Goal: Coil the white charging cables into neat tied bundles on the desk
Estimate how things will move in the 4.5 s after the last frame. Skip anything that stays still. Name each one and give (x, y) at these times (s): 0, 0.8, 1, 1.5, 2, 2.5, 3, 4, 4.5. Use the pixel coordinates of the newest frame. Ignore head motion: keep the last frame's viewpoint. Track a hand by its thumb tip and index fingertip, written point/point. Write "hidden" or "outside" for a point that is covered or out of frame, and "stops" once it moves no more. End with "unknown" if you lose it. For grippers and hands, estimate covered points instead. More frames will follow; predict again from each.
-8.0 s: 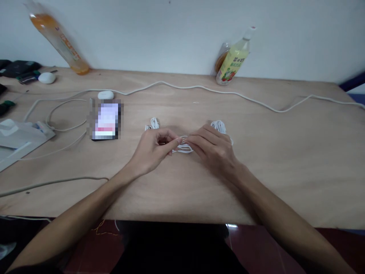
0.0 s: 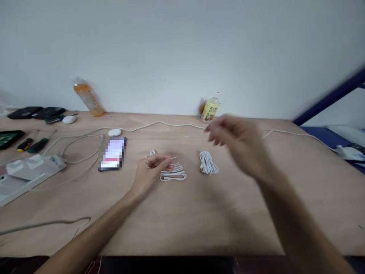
thin white twist tie: (173, 158) (182, 158) (188, 160) (188, 157) stops
left hand: (174, 159)/(171, 161) (173, 165)/(172, 159) (178, 183)/(176, 164) (174, 177)/(176, 170) (174, 175)/(179, 174) (169, 173)/(166, 177) (170, 175)/(169, 176) (175, 163)/(176, 171) (177, 165)/(177, 175)
right hand: (199, 136)/(198, 142) (184, 154)/(183, 162) (190, 154)/(190, 164) (189, 155)/(185, 156) (179, 169)/(175, 174) (173, 173)/(174, 173) (174, 173)/(178, 177) (176, 163)/(176, 168) (180, 159)/(178, 167)

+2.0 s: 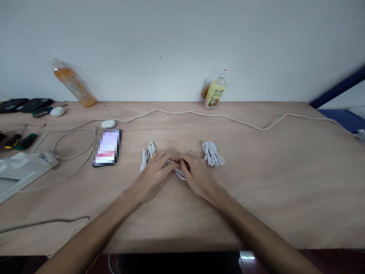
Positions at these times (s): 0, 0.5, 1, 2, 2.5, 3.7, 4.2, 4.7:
white USB charging cable: (179, 173) (176, 171) (178, 170) (177, 164) (177, 165) (177, 164) (177, 161) (178, 164)
left hand: (174, 169)/(179, 168) (168, 166)/(166, 171) (170, 168)/(169, 169) (175, 158)/(176, 165) (176, 160)/(177, 170) (172, 153)/(172, 168) (169, 150)/(168, 164) (170, 149)/(168, 161)
right hand: (179, 161)/(175, 167) (174, 167)/(174, 166) (175, 166)/(179, 171) (176, 157)/(176, 162) (179, 153)/(178, 161) (180, 152)/(177, 163) (185, 150)/(183, 159) (185, 150)/(181, 160)

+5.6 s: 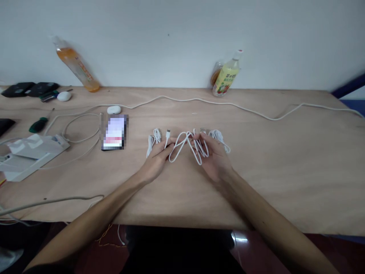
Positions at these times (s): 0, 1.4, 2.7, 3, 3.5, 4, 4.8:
left hand: (178, 143)/(185, 147) (167, 134)/(170, 137) (175, 135)/(182, 137) (175, 136)/(186, 135) (175, 136)/(178, 134) (185, 146)/(183, 134) (177, 141)/(176, 139)
right hand: (198, 132)/(196, 139) (199, 131)/(192, 139) (204, 129)/(196, 136) (200, 130)/(192, 140) (197, 132)/(188, 138) (188, 141)/(177, 144) (190, 138)/(180, 148)

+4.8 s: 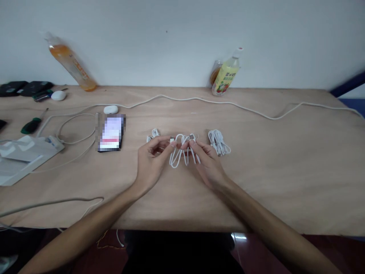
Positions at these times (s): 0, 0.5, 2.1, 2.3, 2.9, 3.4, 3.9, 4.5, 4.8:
white USB charging cable: (183, 151) (186, 150) (185, 158) (183, 158) (184, 159) (187, 160) (185, 156) (184, 153) (182, 154)
left hand: (176, 142)/(175, 139) (182, 143)/(176, 142) (184, 149)/(183, 151) (184, 148)/(182, 152) (185, 149)/(183, 154) (186, 153)/(186, 150) (182, 150)/(179, 146) (186, 146)/(180, 149) (187, 148)/(181, 150)

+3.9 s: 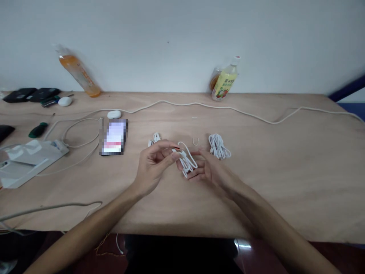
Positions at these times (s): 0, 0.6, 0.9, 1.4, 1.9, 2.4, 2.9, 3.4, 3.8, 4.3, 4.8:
right hand: (193, 146)/(185, 156) (182, 149)/(184, 143) (180, 150)/(181, 159) (186, 148)/(182, 162) (186, 147)/(180, 160) (187, 147)/(180, 159) (186, 149)/(179, 153) (184, 149)/(179, 159) stops

